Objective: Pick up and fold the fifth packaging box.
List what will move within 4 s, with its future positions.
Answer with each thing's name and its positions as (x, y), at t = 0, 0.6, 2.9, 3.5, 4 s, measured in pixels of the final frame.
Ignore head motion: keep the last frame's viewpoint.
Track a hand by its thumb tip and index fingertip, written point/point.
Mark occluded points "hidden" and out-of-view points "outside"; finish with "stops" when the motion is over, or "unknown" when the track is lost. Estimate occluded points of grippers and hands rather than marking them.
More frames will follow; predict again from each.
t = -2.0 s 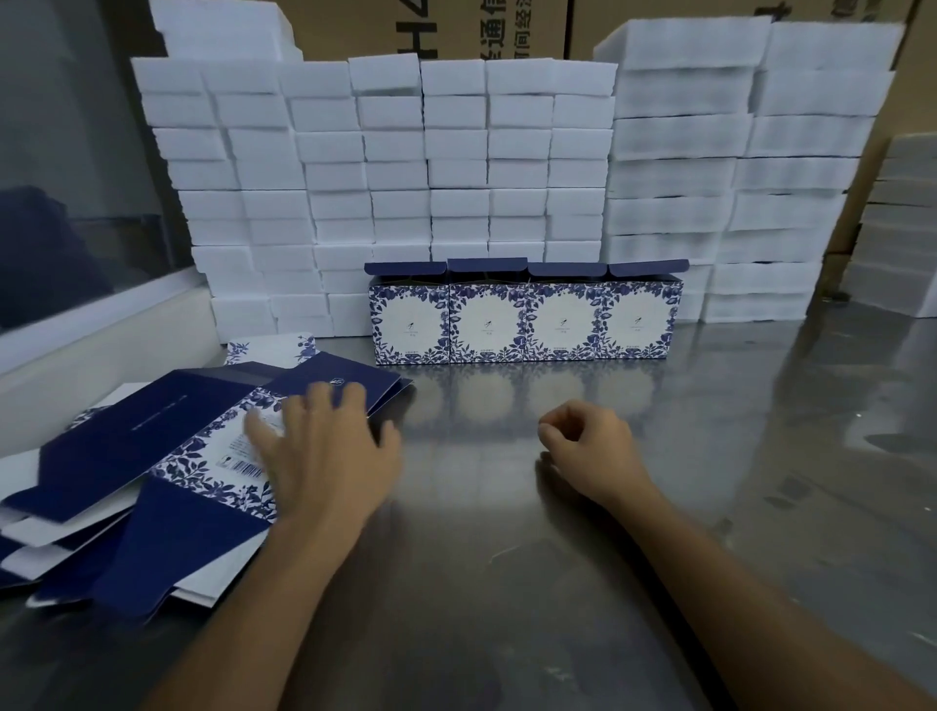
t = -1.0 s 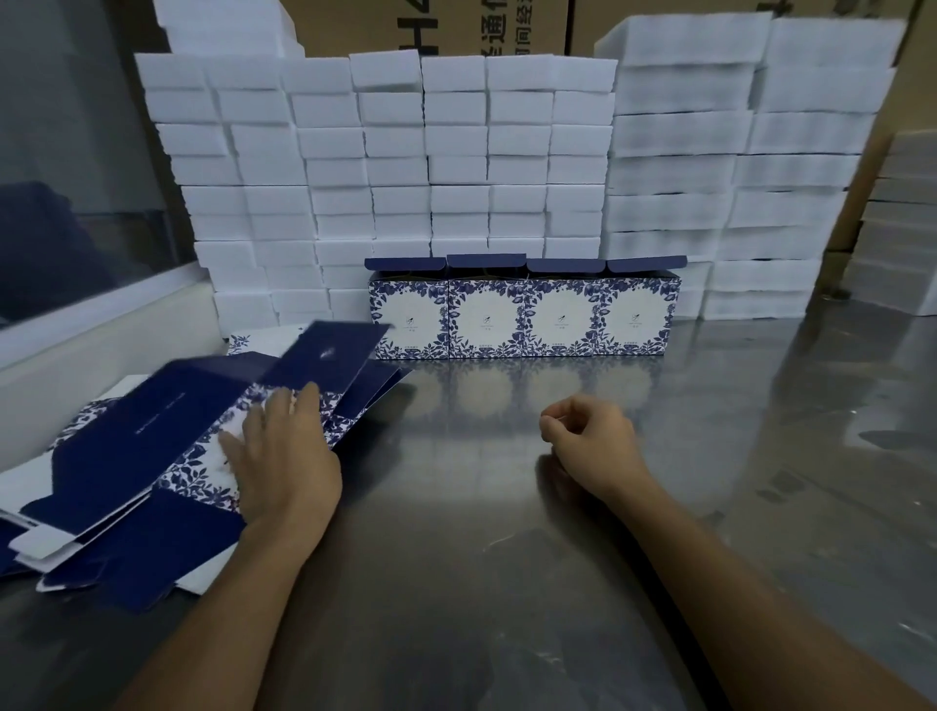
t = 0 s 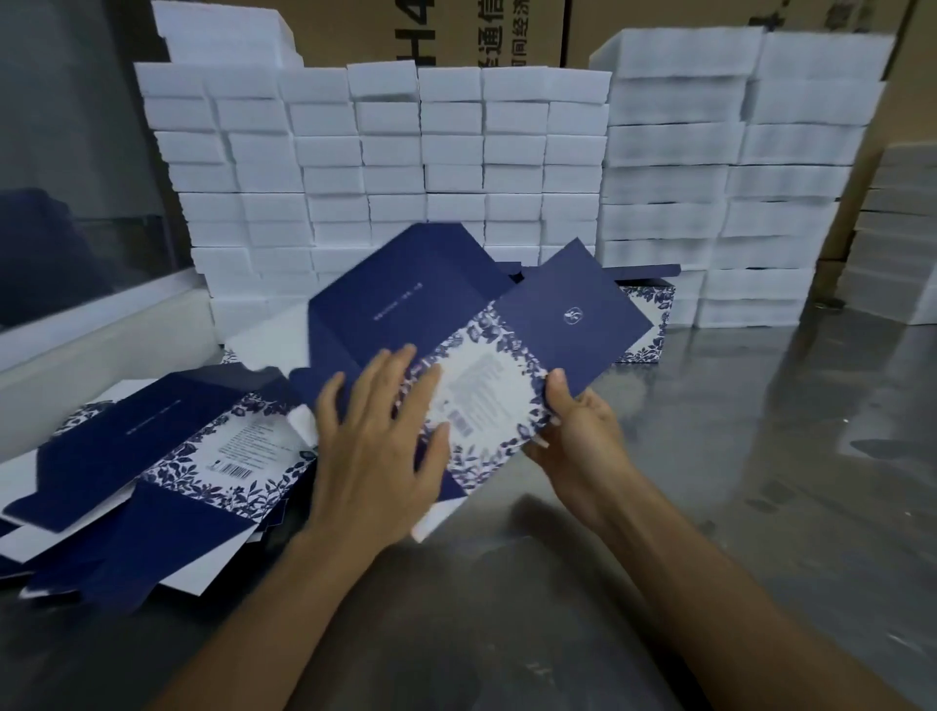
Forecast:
navy and white floral packaging box: (454, 359) (493, 371) (462, 390) (464, 352) (455, 381)
left hand: (439, 425)/(426, 370) (355, 440)/(338, 362) (339, 354)/(429, 359) (389, 373)/(418, 359) (407, 385)/(422, 372)
right hand: (543, 370)/(528, 377) (596, 361)/(574, 367) (525, 352)/(499, 354) (521, 360)/(518, 331) (511, 371)/(507, 357)

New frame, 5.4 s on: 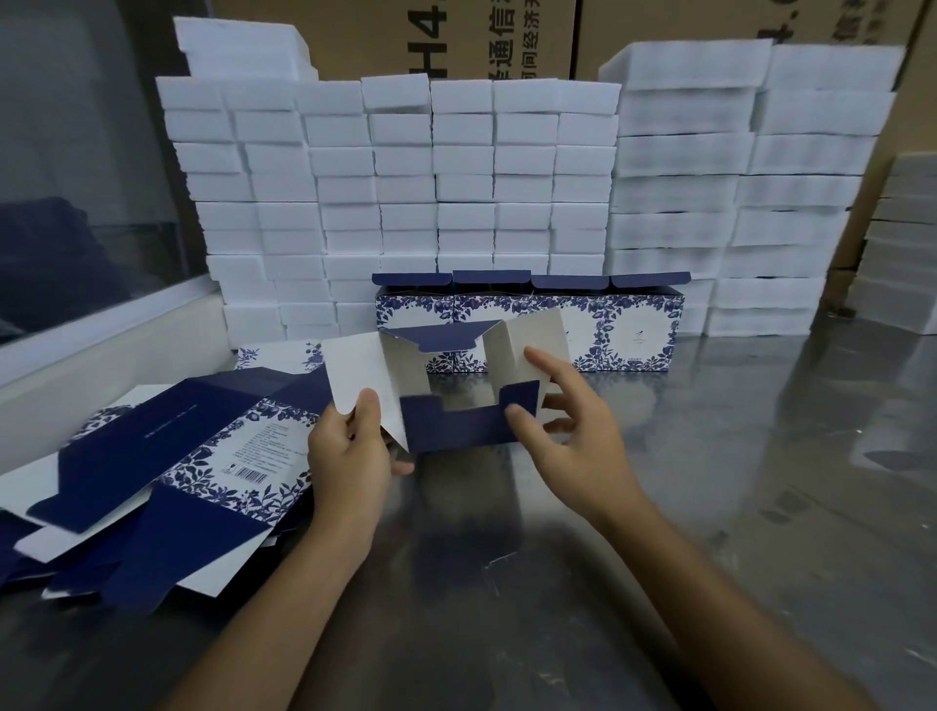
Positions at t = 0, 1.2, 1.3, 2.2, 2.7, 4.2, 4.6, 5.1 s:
navy and white floral packaging box: (457, 388) (459, 361) (458, 362) (461, 375) (470, 379) (471, 403) (465, 407) (457, 405)
left hand: (361, 391)/(377, 407) (446, 417)/(458, 430) (448, 421)/(459, 433) (444, 425)/(459, 456) (444, 430)/(447, 455) (451, 398)/(443, 398) (457, 402)/(442, 401) (448, 397)/(431, 401)
right hand: (513, 409)/(523, 349) (469, 422)/(488, 478) (474, 425)/(490, 480) (526, 383)/(523, 441) (549, 391)/(545, 441) (523, 386)/(531, 371) (523, 397)/(523, 404) (509, 424)/(522, 446)

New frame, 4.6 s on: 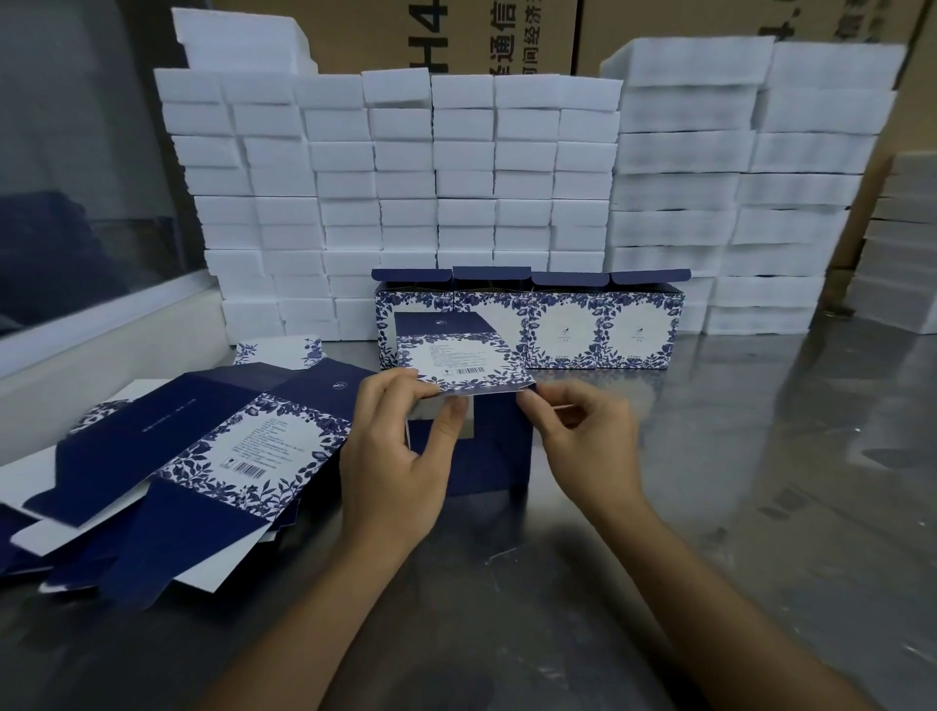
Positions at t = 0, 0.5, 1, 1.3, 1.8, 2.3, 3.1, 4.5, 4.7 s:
navy and white floral packaging box: (466, 403) (458, 401) (449, 398) (449, 396) (475, 411) (480, 414) (484, 417) (495, 408) (490, 405)
left hand: (458, 397)/(442, 396) (448, 393)/(431, 397) (436, 385)/(419, 391) (434, 385)/(418, 390) (427, 388)/(452, 378) (442, 396)/(416, 412) (446, 427)/(413, 462) (458, 455)/(425, 486) (459, 441)/(428, 456)
right hand: (523, 393)/(524, 400) (509, 420)/(522, 442) (504, 465)/(517, 466) (501, 464)/(511, 455) (513, 387)/(511, 390) (514, 380)/(523, 399) (524, 377)/(534, 399) (529, 387)/(535, 381) (537, 411)/(535, 389)

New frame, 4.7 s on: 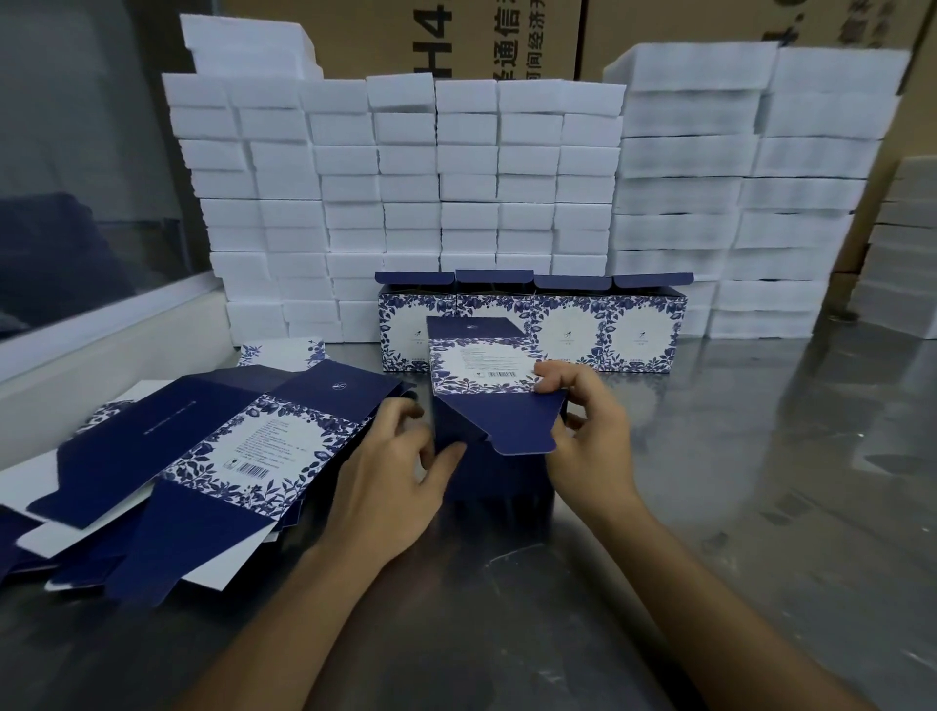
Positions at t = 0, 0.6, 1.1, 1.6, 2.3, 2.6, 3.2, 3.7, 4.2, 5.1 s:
navy and white floral packaging box: (492, 408) (475, 410) (482, 406) (479, 414) (477, 408) (478, 407) (474, 416) (477, 411) (478, 369) (484, 414)
left hand: (461, 443)/(430, 458) (432, 405)/(439, 382) (444, 401)/(453, 397) (446, 401)/(449, 393) (448, 418)/(437, 385) (451, 433)/(433, 375) (455, 440)/(415, 441) (464, 434)/(414, 441) (402, 400)/(408, 432) (495, 464)/(432, 400)
right hand: (539, 414)/(536, 393) (499, 406)/(496, 383) (476, 402)/(467, 402) (493, 400)/(491, 392) (515, 394)/(518, 398) (490, 423)/(522, 364) (478, 448)/(515, 425) (475, 428)/(516, 427) (536, 404)/(537, 429) (535, 408)/(496, 401)

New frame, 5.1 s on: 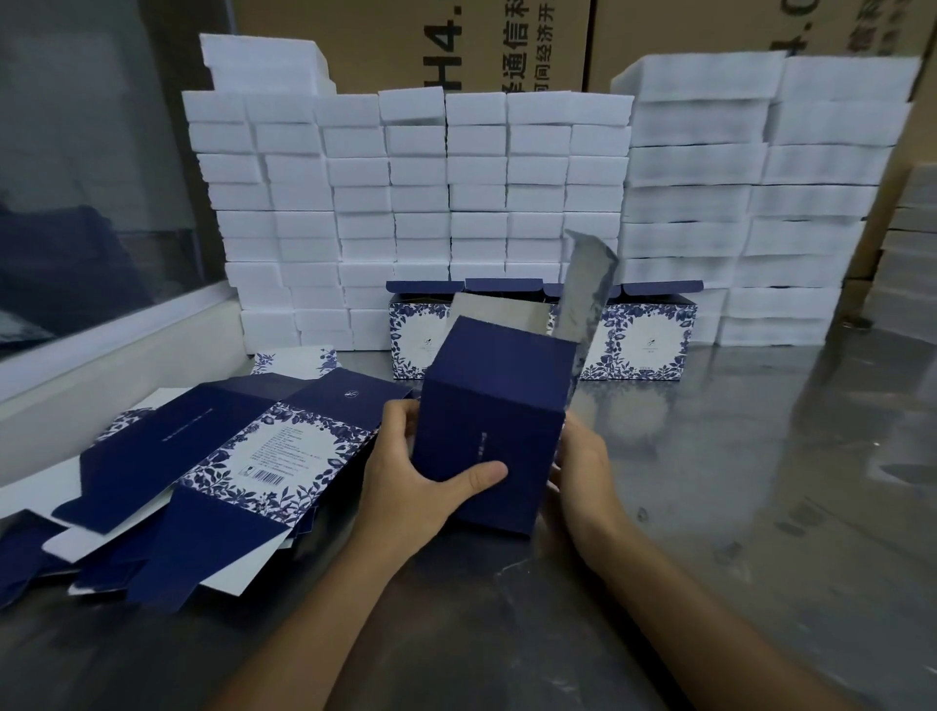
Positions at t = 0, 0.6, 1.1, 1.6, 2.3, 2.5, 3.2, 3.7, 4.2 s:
navy and white floral packaging box: (495, 422) (493, 424) (471, 396) (472, 403) (488, 407) (488, 406) (501, 404) (491, 419) (493, 417)
left hand: (506, 473)/(444, 408) (513, 480)/(419, 377) (497, 473)/(392, 353) (533, 503)/(431, 355) (482, 488)/(433, 352) (478, 490)/(434, 353) (511, 498)/(434, 354) (497, 456)/(432, 369) (431, 408)/(441, 401)
right hand: (546, 417)/(507, 409) (582, 374)/(534, 372) (480, 418)/(460, 459) (508, 434)/(507, 498) (542, 407)/(561, 474) (535, 422)/(540, 485) (565, 390)/(554, 445) (544, 380)/(532, 399) (546, 375)/(535, 384)

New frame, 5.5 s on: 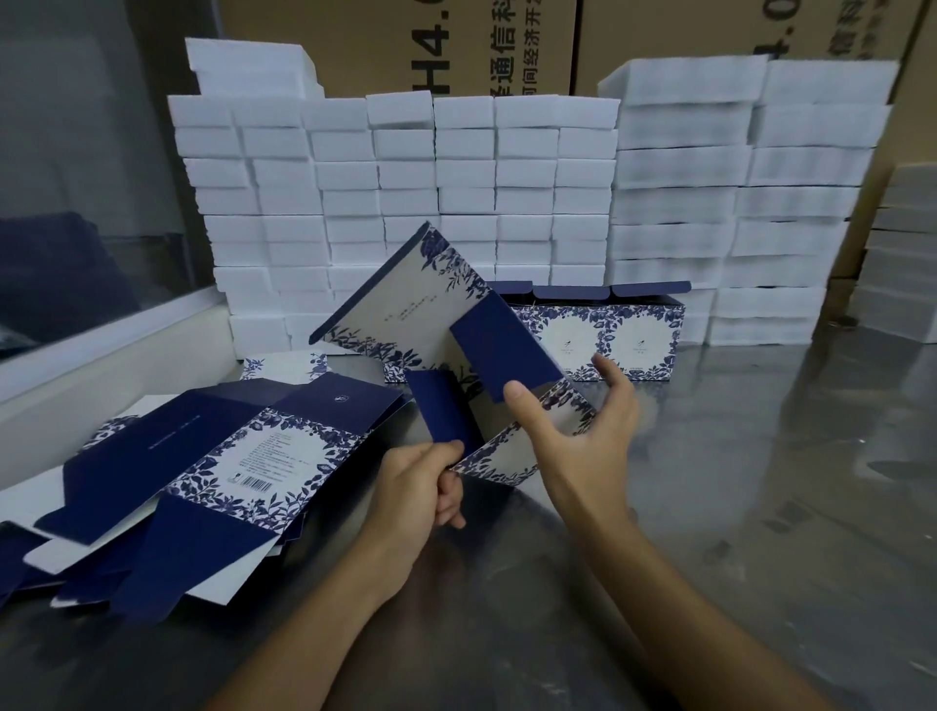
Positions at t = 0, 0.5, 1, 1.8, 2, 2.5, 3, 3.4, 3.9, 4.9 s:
navy and white floral packaging box: (483, 396) (462, 411) (456, 414) (453, 415) (452, 424) (458, 419) (444, 421) (464, 428) (478, 419) (472, 443)
left hand: (459, 443)/(444, 486) (405, 425)/(404, 467) (383, 430)/(375, 465) (378, 392)/(408, 396) (367, 383)/(397, 375) (389, 391)/(356, 377) (437, 404)/(398, 382) (407, 390)/(406, 409) (453, 412)/(446, 365) (430, 407)/(445, 394)
right hand: (514, 395)/(585, 348) (482, 422)/(538, 358) (480, 423)/(540, 350) (517, 389)/(540, 359) (527, 385)/(516, 406) (543, 387)/(499, 412) (510, 393)/(498, 396) (538, 375)/(479, 389) (538, 375)/(541, 344) (469, 412)/(456, 416)

